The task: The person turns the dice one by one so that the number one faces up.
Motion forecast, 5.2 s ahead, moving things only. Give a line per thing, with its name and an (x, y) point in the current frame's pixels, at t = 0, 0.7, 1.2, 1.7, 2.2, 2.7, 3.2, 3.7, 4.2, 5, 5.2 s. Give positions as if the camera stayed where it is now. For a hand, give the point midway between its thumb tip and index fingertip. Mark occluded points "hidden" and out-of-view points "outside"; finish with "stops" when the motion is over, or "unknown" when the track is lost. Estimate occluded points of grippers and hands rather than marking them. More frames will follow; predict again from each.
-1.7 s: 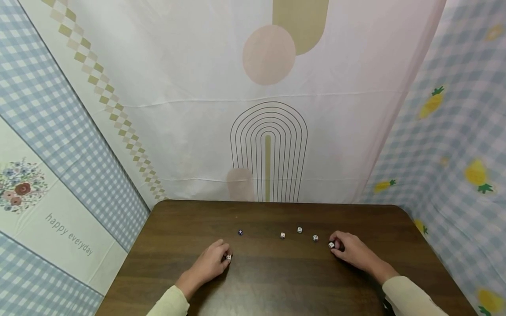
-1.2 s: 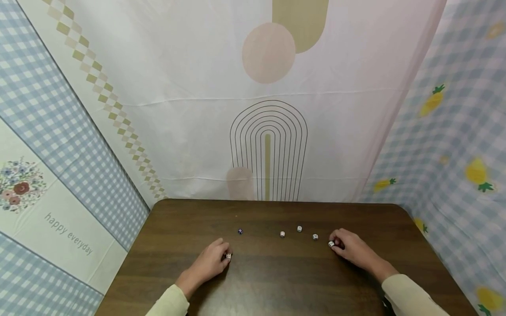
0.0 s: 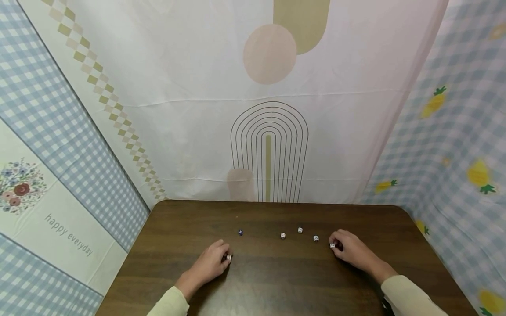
small white die: (332, 246) (332, 246) (331, 247) (321, 246) (306, 251) (293, 256) (284, 251) stops
right hand: (333, 246) (330, 246) (331, 247) (321, 246) (307, 252) (295, 256) (285, 251) (285, 251) (302, 238) (318, 238) (316, 239)

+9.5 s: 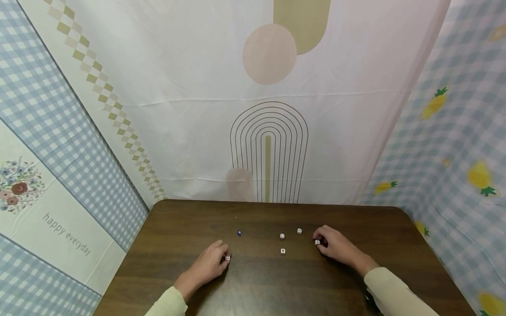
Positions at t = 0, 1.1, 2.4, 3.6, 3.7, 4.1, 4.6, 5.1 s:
small white die: (317, 241) (318, 243) (318, 243) (318, 244) (317, 244) (307, 246) (294, 249) (289, 250)
right hand: (317, 242) (318, 244) (319, 244) (317, 244) (316, 245) (307, 247) (294, 250) (290, 251)

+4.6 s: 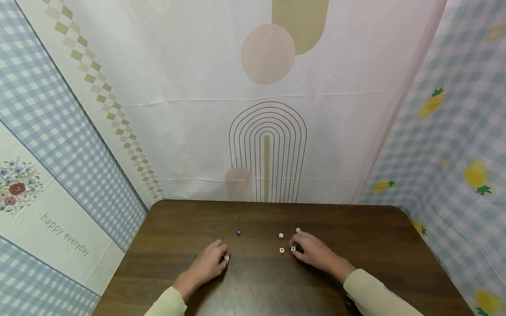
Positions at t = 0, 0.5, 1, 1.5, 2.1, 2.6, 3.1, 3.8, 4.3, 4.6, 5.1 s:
right hand: (293, 249) (289, 250) (286, 251) (286, 252) (292, 242) (299, 231) stops

